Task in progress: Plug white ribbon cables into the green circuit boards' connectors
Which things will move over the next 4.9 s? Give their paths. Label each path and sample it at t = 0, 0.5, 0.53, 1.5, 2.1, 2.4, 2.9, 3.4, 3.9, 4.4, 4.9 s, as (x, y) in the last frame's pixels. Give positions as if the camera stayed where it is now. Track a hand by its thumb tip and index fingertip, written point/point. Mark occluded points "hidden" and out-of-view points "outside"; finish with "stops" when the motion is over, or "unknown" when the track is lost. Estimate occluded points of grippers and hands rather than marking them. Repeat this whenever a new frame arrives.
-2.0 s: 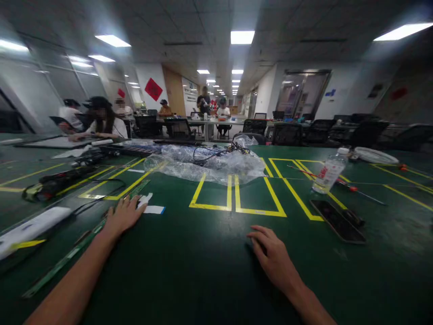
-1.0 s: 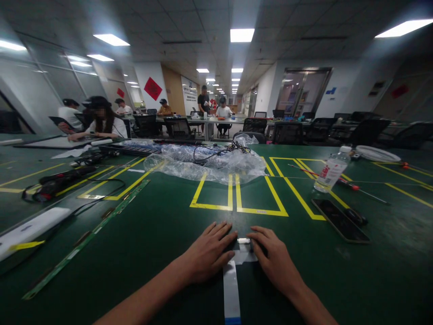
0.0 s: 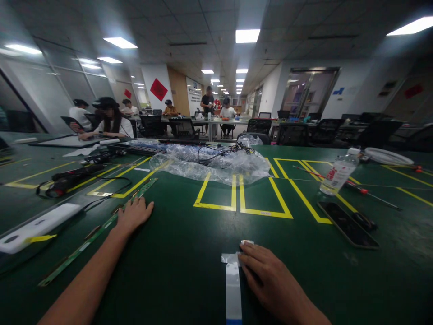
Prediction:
long green circuit board: (151, 216) (188, 213) (195, 215) (226, 230) stops
right hand: (247, 271)/(233, 257) (247, 273)/(232, 257) (247, 273)/(232, 257) (244, 275)/(229, 253) (254, 257)/(241, 245) (257, 252)/(247, 242) (253, 245)/(246, 242) (252, 244)/(247, 243) (253, 244)/(246, 242) (253, 247)/(247, 246) (259, 250)/(250, 252)

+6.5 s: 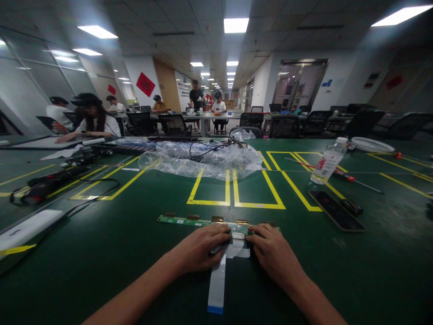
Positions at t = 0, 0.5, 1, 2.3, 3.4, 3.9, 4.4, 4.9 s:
white ribbon cable with blue tip: (222, 263) (222, 262) (222, 263) (152, 204) (228, 257) (223, 257) stops
long green circuit board: (220, 225) (220, 225) (220, 225) (109, 221) (108, 221) (108, 221) (109, 221) (164, 207)
left hand: (223, 251)/(236, 238) (222, 251)/(235, 239) (222, 251)/(235, 239) (149, 201)/(145, 194) (231, 258)/(242, 231) (197, 213)/(194, 201) (154, 199)/(142, 197) (196, 216)/(195, 201)
right hand: (256, 242)/(245, 240) (255, 244)/(244, 240) (255, 243)/(244, 239) (253, 242)/(241, 233) (250, 239)/(241, 228) (237, 260)/(224, 244) stops

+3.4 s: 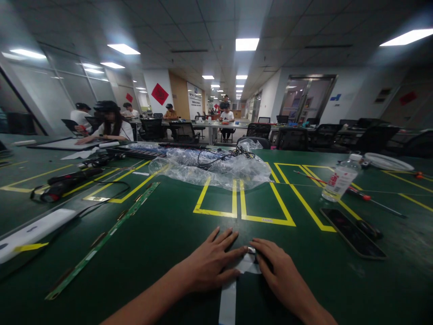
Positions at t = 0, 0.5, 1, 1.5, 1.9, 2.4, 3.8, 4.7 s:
long green circuit board: (118, 226) (118, 226) (118, 226) (173, 216) (219, 232) (225, 236) stops
left hand: (238, 277)/(250, 247) (203, 223)/(200, 210) (161, 205)/(149, 202) (202, 227)/(201, 210) (226, 265)/(239, 236) (230, 271)/(245, 241) (225, 269)/(245, 251) (228, 268)/(245, 250)
right hand: (257, 257)/(248, 244) (244, 279)/(230, 260) (245, 278)/(231, 261) (244, 279)/(231, 261) (246, 280)/(230, 260) (247, 280)/(228, 257) (259, 269)/(245, 252) (252, 268)/(245, 250)

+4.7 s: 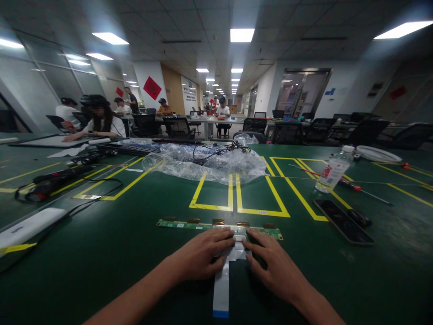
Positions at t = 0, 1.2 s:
long green circuit board: (219, 228) (212, 233)

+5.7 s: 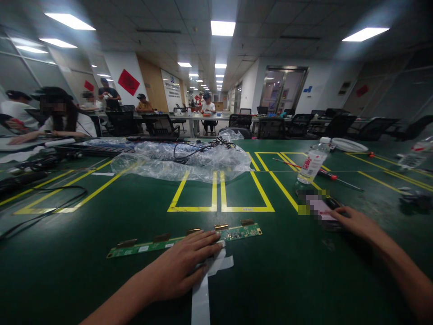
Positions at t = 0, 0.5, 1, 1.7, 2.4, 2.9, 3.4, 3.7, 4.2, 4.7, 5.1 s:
white ribbon cable with blue tip: hidden (204, 275) (205, 274) (131, 220) (164, 240) (200, 262) (200, 264) (200, 264) (201, 272) stops
long green circuit board: hidden (189, 240) (186, 240) (78, 237) (77, 233) (77, 233) (117, 226) (141, 222) (191, 232) stops

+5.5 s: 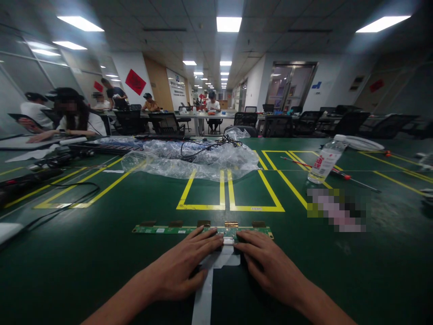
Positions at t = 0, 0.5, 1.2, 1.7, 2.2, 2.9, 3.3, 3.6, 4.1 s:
white ribbon cable with blue tip: (210, 269) (211, 269) (208, 268) (161, 222) (150, 215) (209, 267) (211, 268) (213, 268) (210, 271)
long green circuit board: (203, 231) (203, 231) (197, 234) (113, 239) (98, 235) (98, 235) (131, 228) (198, 231) (199, 233)
left hand: (204, 270)/(228, 242) (205, 271)/(228, 244) (208, 265)/(227, 243) (160, 215)/(160, 204) (147, 209)/(139, 201) (185, 223)/(185, 207) (176, 222)/(172, 206) (216, 266)/(227, 235) (210, 265)/(227, 244)
right hand: (248, 259)/(230, 245) (248, 260)/(230, 243) (244, 263)/(225, 240) (248, 254)/(235, 230) (248, 254)/(234, 234) (241, 267)/(222, 247) (241, 268)/(224, 246) (240, 273)/(222, 246) (241, 267)/(226, 241)

